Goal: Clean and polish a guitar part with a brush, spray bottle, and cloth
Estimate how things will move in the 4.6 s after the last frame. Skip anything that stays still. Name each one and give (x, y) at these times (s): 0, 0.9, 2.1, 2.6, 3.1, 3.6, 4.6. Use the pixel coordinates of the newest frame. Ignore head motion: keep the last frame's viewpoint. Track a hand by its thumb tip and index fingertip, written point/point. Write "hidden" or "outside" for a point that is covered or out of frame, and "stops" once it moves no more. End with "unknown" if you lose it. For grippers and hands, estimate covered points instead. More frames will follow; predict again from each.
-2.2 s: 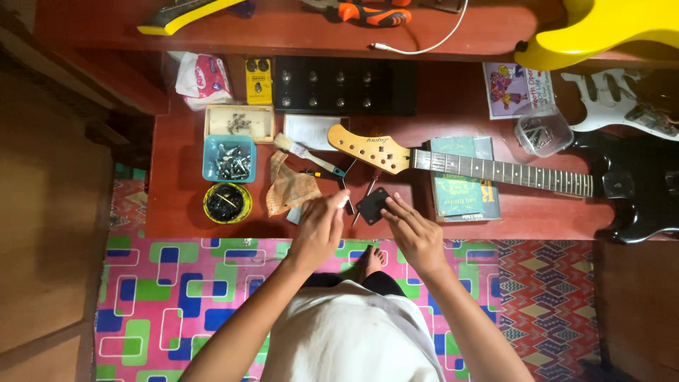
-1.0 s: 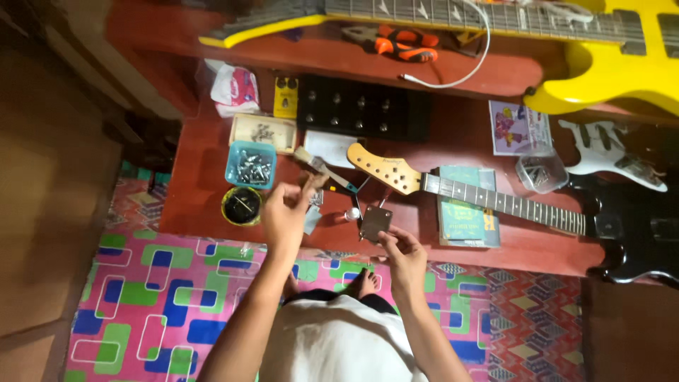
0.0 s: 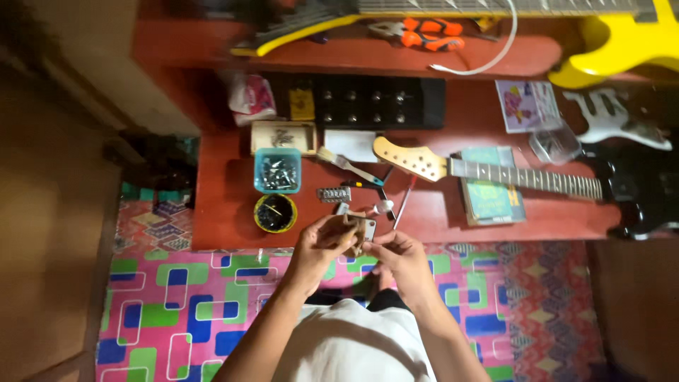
square metal neck plate: (365, 227) (488, 208) (458, 242) (398, 226) (416, 215) (455, 209) (488, 211)
brown polishing cloth: (351, 233) (459, 221) (444, 245) (384, 227) (398, 225) (427, 218) (455, 220)
left hand: (362, 237)/(356, 219) (456, 217)/(445, 213) (437, 237)/(437, 236) (381, 222)/(381, 217) (402, 244)/(398, 219) (434, 235)/(429, 215) (477, 235)/(471, 236)
right hand: (366, 247)/(374, 245) (484, 213)/(476, 196) (457, 244)/(453, 234) (399, 241)/(405, 220) (419, 227)/(432, 217) (449, 217)/(451, 215) (496, 224)/(494, 224)

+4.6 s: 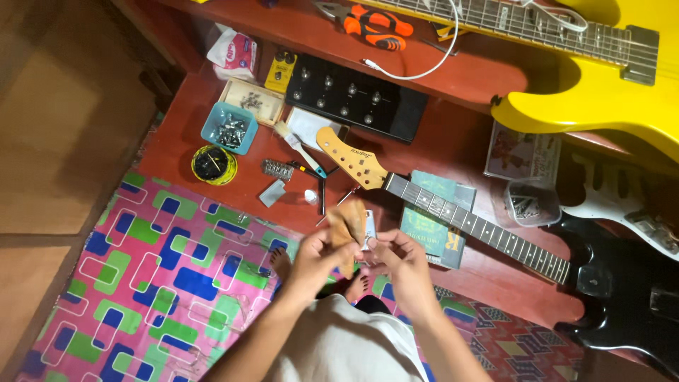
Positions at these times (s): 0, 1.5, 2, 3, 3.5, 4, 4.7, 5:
square metal neck plate: (368, 227) (328, 219) (313, 110) (316, 131) stops
brown polishing cloth: (346, 228) (279, 123) (279, 123) (306, 159) (377, 215) stops
small white spray bottle: (310, 196) (300, 184) (227, 185) (281, 186) (278, 199) (212, 204) hidden hidden
gray metal tremolo block: (272, 193) (272, 193) (272, 193) (272, 193) (272, 193) (275, 192) (283, 188) (288, 192)
left hand: (355, 249)/(348, 248) (304, 190)/(303, 169) (231, 190)/(230, 171) (276, 190)/(286, 177) (280, 208)/(284, 183) (216, 209)/(213, 184) (239, 191)/(249, 178) (255, 197)/(273, 185)
right hand: (370, 244)/(371, 244) (324, 227)/(328, 229) (329, 125)/(330, 122) (310, 151)/(318, 128) (350, 221)/(380, 201) (272, 204)/(277, 191) (284, 190)/(288, 191) (291, 209)/(297, 203)

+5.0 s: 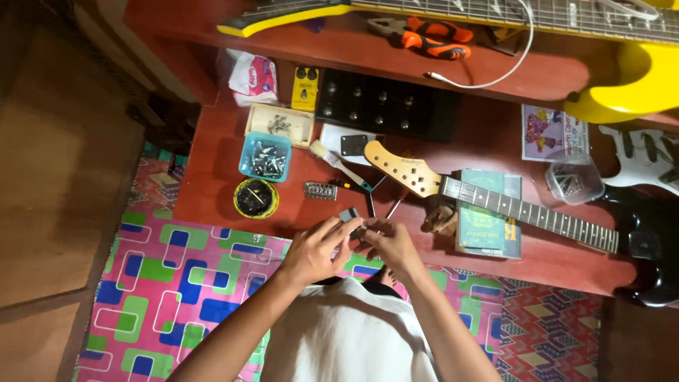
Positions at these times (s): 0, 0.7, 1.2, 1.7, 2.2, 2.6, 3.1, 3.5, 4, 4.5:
brown polishing cloth: (441, 221) (441, 221) (441, 221) (441, 221) (441, 221) (441, 221) (446, 215) (426, 216) (421, 211) (426, 231)
gray metal tremolo block: (350, 218) (362, 220) (368, 229) (358, 219) (391, 213) (423, 238) (442, 252) (433, 241) (432, 235) (438, 227)
left hand: (343, 236)/(362, 220) (354, 236)/(372, 218) (353, 240)/(376, 220) (328, 220)/(322, 207) (334, 216)/(309, 195) (407, 227)/(402, 216) (453, 222)/(438, 208) (419, 214)/(414, 212) (427, 209)/(409, 205) (440, 238)/(425, 233)
right hand: (360, 235)/(360, 226) (374, 227)/(370, 224) (374, 236)/(370, 241) (368, 225)/(366, 223) (389, 218)/(395, 220) (422, 247)/(428, 247) (442, 261)/(448, 260) (434, 251)/(439, 249) (432, 248)/(438, 244) (435, 241)/(441, 236)

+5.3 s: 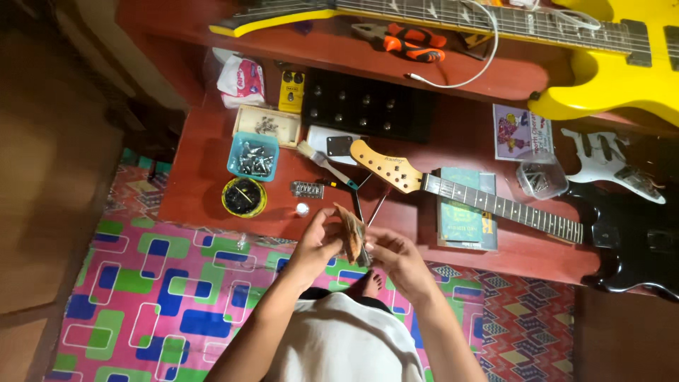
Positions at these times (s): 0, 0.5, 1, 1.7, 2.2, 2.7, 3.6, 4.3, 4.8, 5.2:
brown polishing cloth: (350, 232) (332, 219) (355, 234) (424, 243) (389, 245) (406, 243) (350, 236) (360, 231) (395, 215) (440, 238)
gray metal tremolo block: (363, 253) (371, 246) (380, 239) (443, 237) (458, 245) (441, 248) (378, 247) (385, 233) (413, 234) (465, 239)
left hand: (348, 242)/(347, 212) (335, 233)/(325, 212) (366, 252)/(375, 223) (435, 252)/(433, 210) (404, 250)/(396, 227) (409, 265)/(402, 282) (351, 232)/(337, 257) (358, 238)/(361, 227) (403, 217)/(402, 223) (452, 233)/(447, 232)
right hand: (365, 247)/(361, 231) (343, 252)/(351, 241) (383, 239)/(398, 221) (443, 240)/(450, 232) (458, 244)/(459, 231) (439, 248)/(445, 241) (372, 257)/(378, 251) (379, 243)/(402, 219) (413, 244)/(409, 230) (454, 241)/(451, 235)

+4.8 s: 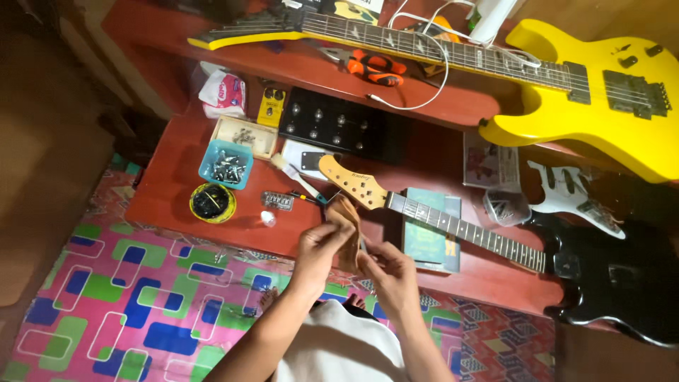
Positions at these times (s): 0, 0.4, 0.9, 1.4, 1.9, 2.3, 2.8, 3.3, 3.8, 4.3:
brown polishing cloth: (345, 227) (387, 252) (375, 246) (349, 219) (346, 223) (347, 233) (367, 235) (392, 235) (388, 251) (374, 235)
gray metal tremolo block: (362, 247) (410, 255) (396, 233) (365, 230) (353, 230) hidden hidden hidden (387, 235) hidden
left hand: (352, 230)/(350, 235) (396, 248)/(393, 247) (386, 256)/(383, 258) (367, 230)/(360, 224) (349, 222)/(338, 229) (355, 232)/(357, 240) (368, 236)/(367, 226) (385, 247)/(388, 241) (405, 276)/(388, 253) (381, 256)/(382, 245)
right hand: (361, 257)/(358, 243) (399, 256)/(397, 250) (401, 241)/(401, 234) (360, 239)/(360, 234) (364, 235)/(364, 242) (351, 254)/(363, 244) (362, 263)/(373, 242) (403, 255)/(401, 248) (395, 245)/(390, 240) (379, 252)/(383, 227)

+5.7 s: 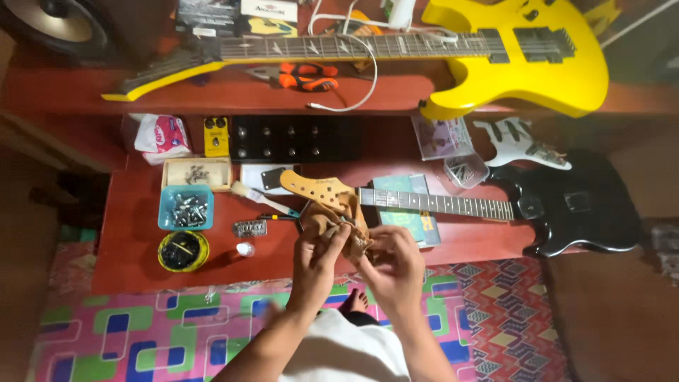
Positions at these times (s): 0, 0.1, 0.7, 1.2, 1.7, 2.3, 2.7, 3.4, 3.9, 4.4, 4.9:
brown polishing cloth: (339, 226) (352, 228) (369, 256) (332, 246) (280, 202) (324, 254) (337, 257) (345, 233) stops
gray metal tremolo block: hidden hidden (377, 249) (330, 234) (271, 211) (270, 174) (268, 169) (262, 169) stops
chrome guitar bridge with saddles: (250, 228) (250, 228) (250, 228) (250, 228) (250, 228) (250, 228) (250, 228) (250, 228) (245, 225) (270, 229) (287, 227)
left hand: (345, 228)/(344, 234) (356, 232)/(357, 237) (377, 262)/(361, 280) (314, 255)/(277, 217) (267, 211)/(269, 208) (267, 179)/(270, 174) (261, 170)/(264, 165) (244, 222)/(247, 212) (225, 229)/(233, 224) (211, 231)/(221, 218) (248, 239)/(236, 217)
right hand: (357, 251)/(368, 243) (367, 250)/(375, 238) (384, 261)/(382, 258) (339, 241)/(332, 231) (284, 224)/(286, 192) (323, 260)/(322, 249) (349, 255)/(350, 242) (304, 262)/(295, 241) (256, 239)/(256, 226) (278, 241)/(282, 226) (283, 245)/(292, 233)

